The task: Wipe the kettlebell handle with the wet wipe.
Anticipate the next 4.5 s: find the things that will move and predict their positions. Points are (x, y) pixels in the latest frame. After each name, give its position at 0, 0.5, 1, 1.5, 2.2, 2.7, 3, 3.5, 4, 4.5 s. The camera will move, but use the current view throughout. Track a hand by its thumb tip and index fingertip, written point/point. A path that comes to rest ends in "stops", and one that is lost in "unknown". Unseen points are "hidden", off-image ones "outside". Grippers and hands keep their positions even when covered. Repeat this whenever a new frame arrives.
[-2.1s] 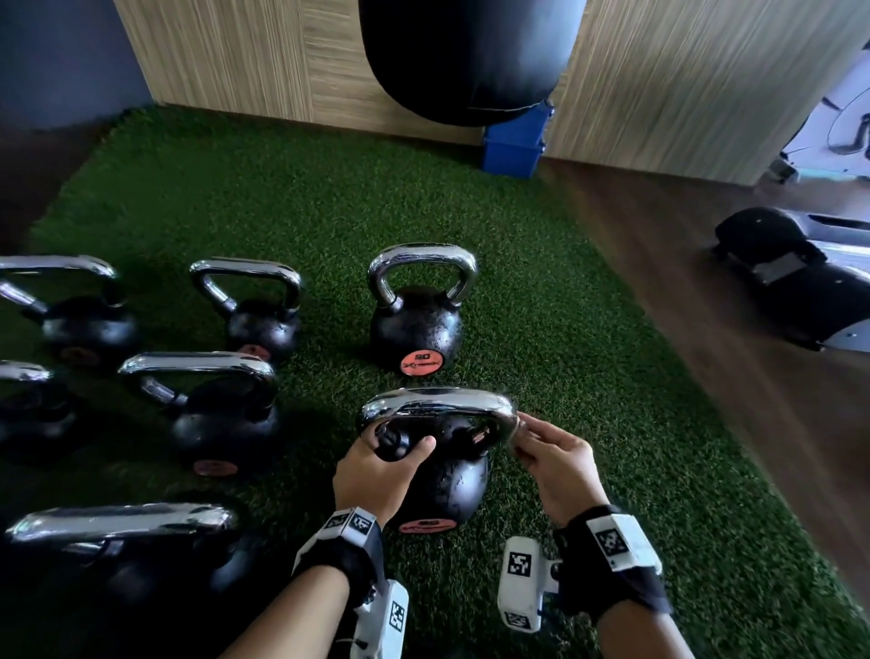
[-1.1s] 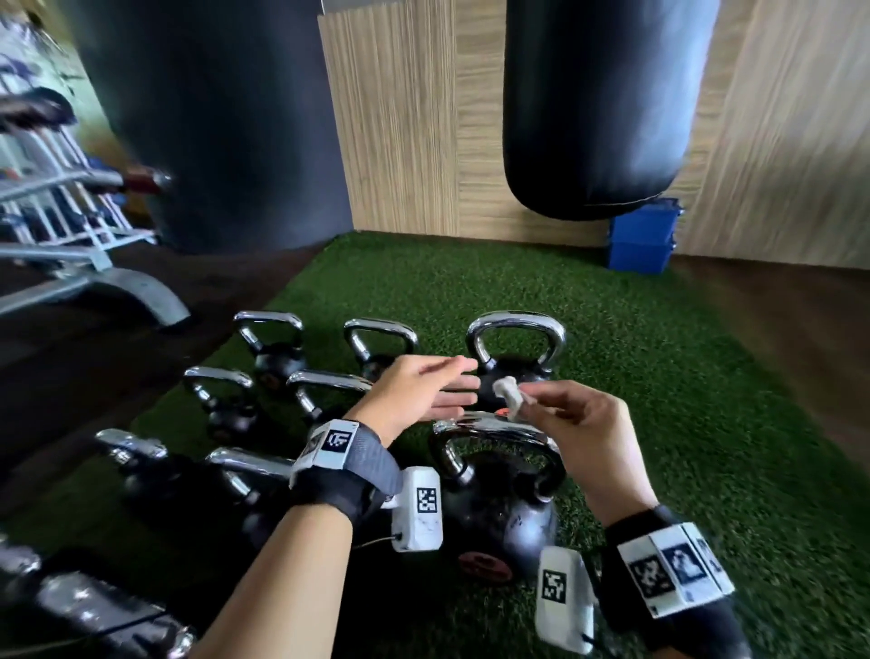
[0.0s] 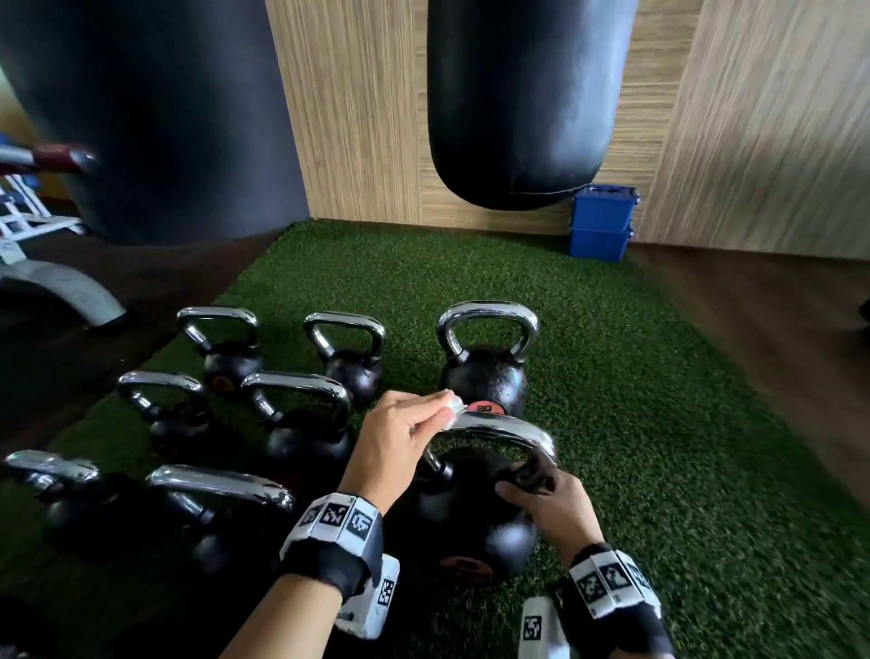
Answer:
white wet wipe: (454, 406) (431, 412) (405, 454) (409, 462) (465, 432) (466, 417) (470, 398) (469, 432) (459, 513) (459, 534)
left hand: (447, 412)/(451, 389) (416, 417)/(427, 397) (400, 450)/(416, 441) (426, 466)/(416, 468) (463, 441)/(467, 441) (463, 414)/(471, 403) (462, 405)/(466, 394) (472, 423)/(471, 426) (455, 497)/(464, 488) (453, 525)/(462, 521)
right hand: (494, 493)/(509, 479) (496, 493)/(511, 479) (497, 492)/(513, 487) (511, 519)/(518, 484) (504, 489)/(492, 480) (484, 484)/(492, 451) (485, 483)/(492, 448) (490, 488)/(499, 454) (488, 482)/(495, 449) (484, 483)/(493, 449)

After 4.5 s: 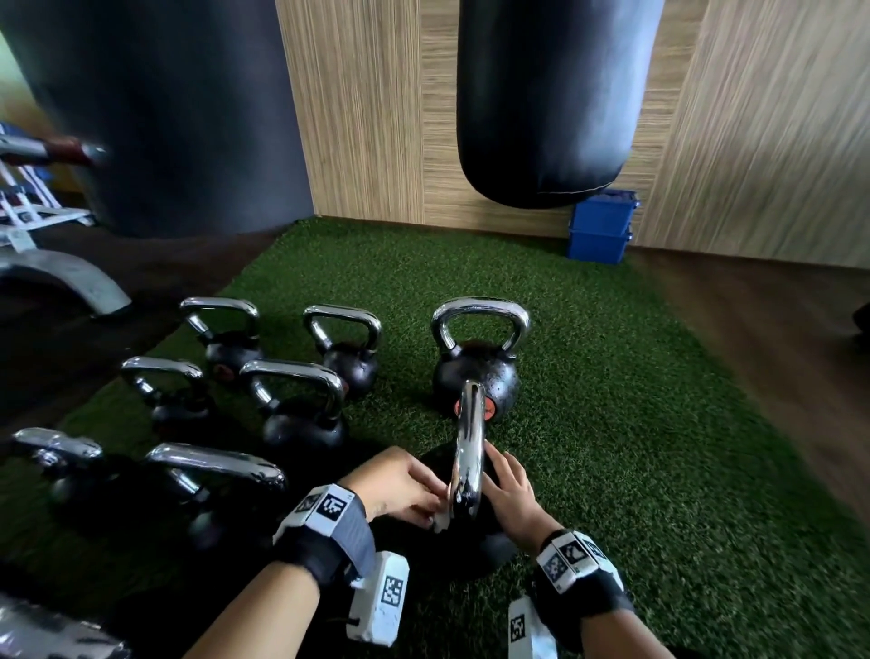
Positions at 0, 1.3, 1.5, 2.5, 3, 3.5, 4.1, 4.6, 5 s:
white wet wipe: (442, 516) (516, 402) (502, 419) (493, 412) (486, 404) (463, 464) (463, 507) hidden hidden
left hand: (437, 507)/(446, 504) (479, 571)/(466, 437) (491, 529)/(467, 435) (469, 537)/(467, 433) (468, 540)/(473, 441) (472, 539)/(492, 458) (468, 544)/(478, 463) (468, 541)/(480, 455) (464, 545)/(469, 465)
right hand: (470, 470)/(480, 438) (513, 415)/(516, 395) (501, 428)/(500, 414) (490, 414)/(496, 398) (499, 409)/(485, 392) (456, 481)/(462, 462) (455, 512)/(457, 505) (466, 490)/(453, 484) (453, 487)/(443, 479)

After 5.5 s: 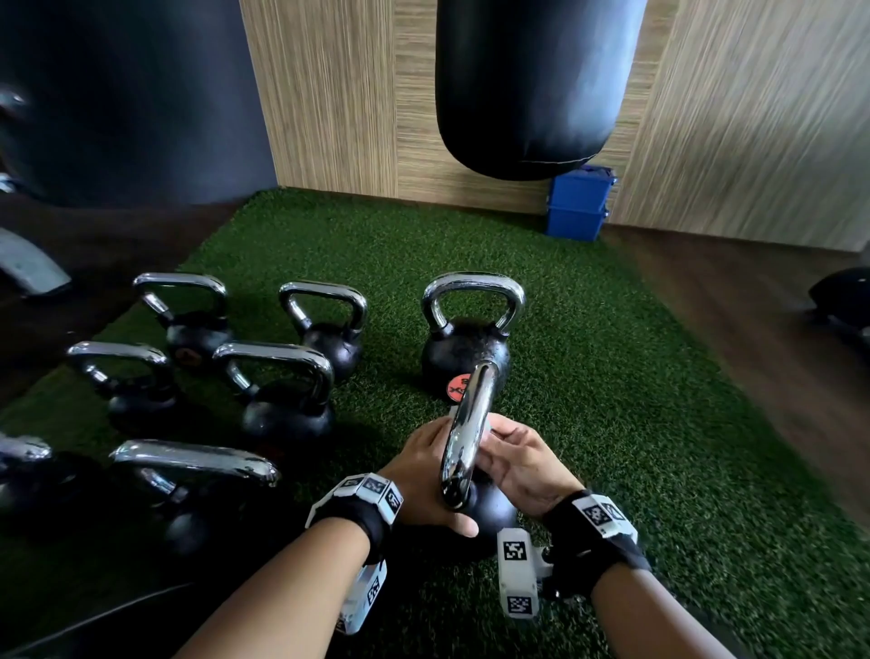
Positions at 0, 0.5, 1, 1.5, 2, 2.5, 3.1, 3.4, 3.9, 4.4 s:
white wet wipe: hidden (493, 403) (496, 395) (498, 387) (501, 379) (532, 394) (569, 405) (589, 320) (527, 284) (493, 258)
left hand: (472, 527)/(467, 466) (472, 528)/(454, 448) (480, 528)/(460, 425) (471, 520)/(473, 427) (504, 477)/(489, 387) (432, 436)/(500, 370) (445, 404)/(494, 331) (439, 296)/(459, 273) (424, 314)/(406, 285) (466, 322)/(454, 336)
right hand: (473, 436)/(461, 423) (473, 421)/(494, 410) (485, 397)/(496, 400) (472, 403)/(490, 414) (487, 385)/(471, 339) (533, 409)/(531, 405) (560, 411)/(558, 405) (578, 328)/(581, 324) (526, 294)/(525, 279) (495, 261)/(489, 245)

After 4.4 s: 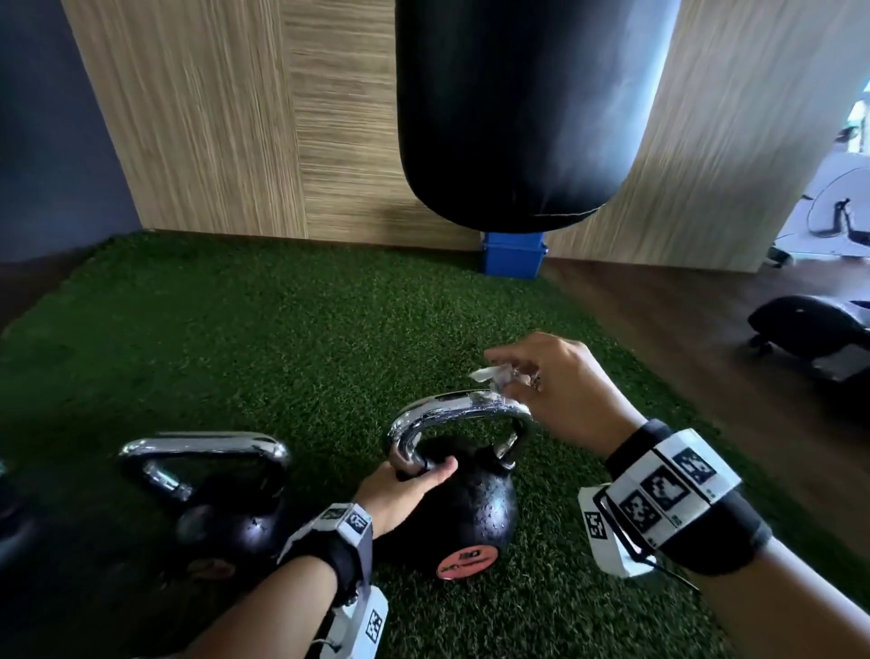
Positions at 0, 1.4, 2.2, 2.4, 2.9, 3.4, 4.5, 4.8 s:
white wet wipe: (498, 375) (535, 405) (519, 460) (508, 476) (473, 426) (439, 378) (414, 410) (390, 424)
left hand: (460, 470)/(435, 477) (456, 472)/(434, 438) (452, 469)/(402, 486) (419, 497)/(399, 518) (466, 396)/(483, 395) (428, 368)/(428, 348) (414, 411)/(413, 395) (379, 428)/(375, 412)
right hand: (502, 381)/(487, 353) (540, 411)/(531, 395) (512, 464)/(512, 459) (512, 495)/(508, 482) (468, 433)/(501, 388) (540, 394)/(559, 370) (490, 464)/(484, 449) (490, 464)/(486, 451)

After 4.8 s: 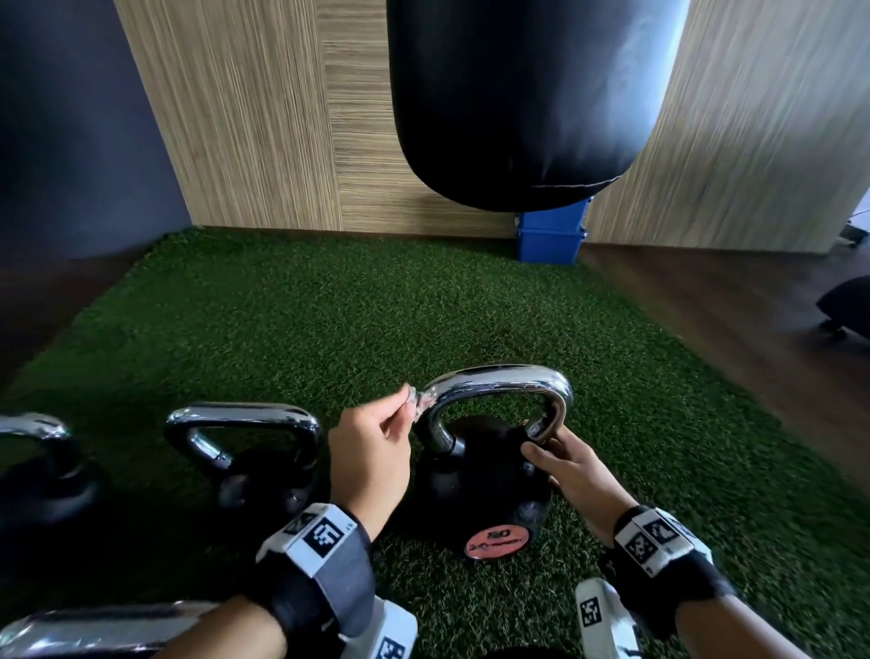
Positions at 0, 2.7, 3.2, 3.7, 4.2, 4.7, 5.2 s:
white wet wipe: (419, 399) (502, 412) (509, 459) (498, 470) (497, 367) (552, 379) (563, 418)
black kettlebell with chrome handle: (489, 462) hidden hidden (501, 471) (514, 484) (514, 484) (505, 469)
left hand: (407, 403)/(404, 387) (502, 407)/(494, 401) (513, 472)/(502, 454) (502, 491)/(491, 474) (485, 365)/(489, 358) (492, 396)/(504, 384) (539, 502)/(471, 417)

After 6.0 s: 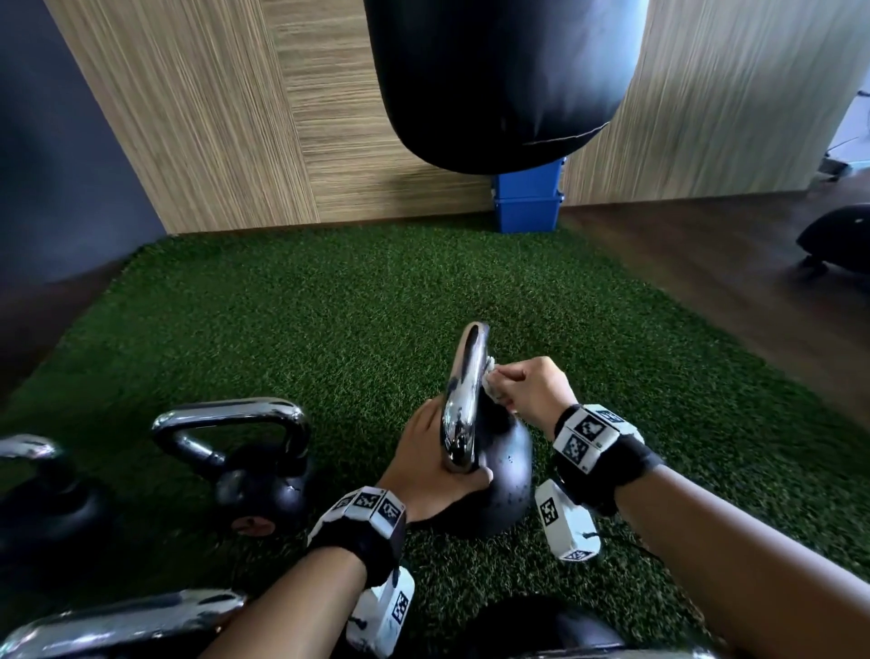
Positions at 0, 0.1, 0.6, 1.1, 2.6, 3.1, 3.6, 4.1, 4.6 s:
white wet wipe: (489, 379) (490, 376) (491, 330) (477, 368) hidden (436, 408) (445, 380) hidden hidden
left hand: (492, 472)/(465, 414) (492, 472)/(461, 413) (492, 475)/(461, 422) (490, 476)/(467, 446) (491, 482)/(468, 430) (489, 474)/(469, 440) (488, 476)/(463, 428) (492, 482)/(464, 432) (493, 480)/(449, 398)
right hand: (490, 376)/(488, 378) (494, 377)/(487, 382) (491, 340)/(494, 321) (483, 384)/(477, 364) (475, 441)/(458, 441) (466, 427)/(448, 410) (468, 412)/(466, 385) (476, 373)/(491, 358) (471, 345)/(488, 355)

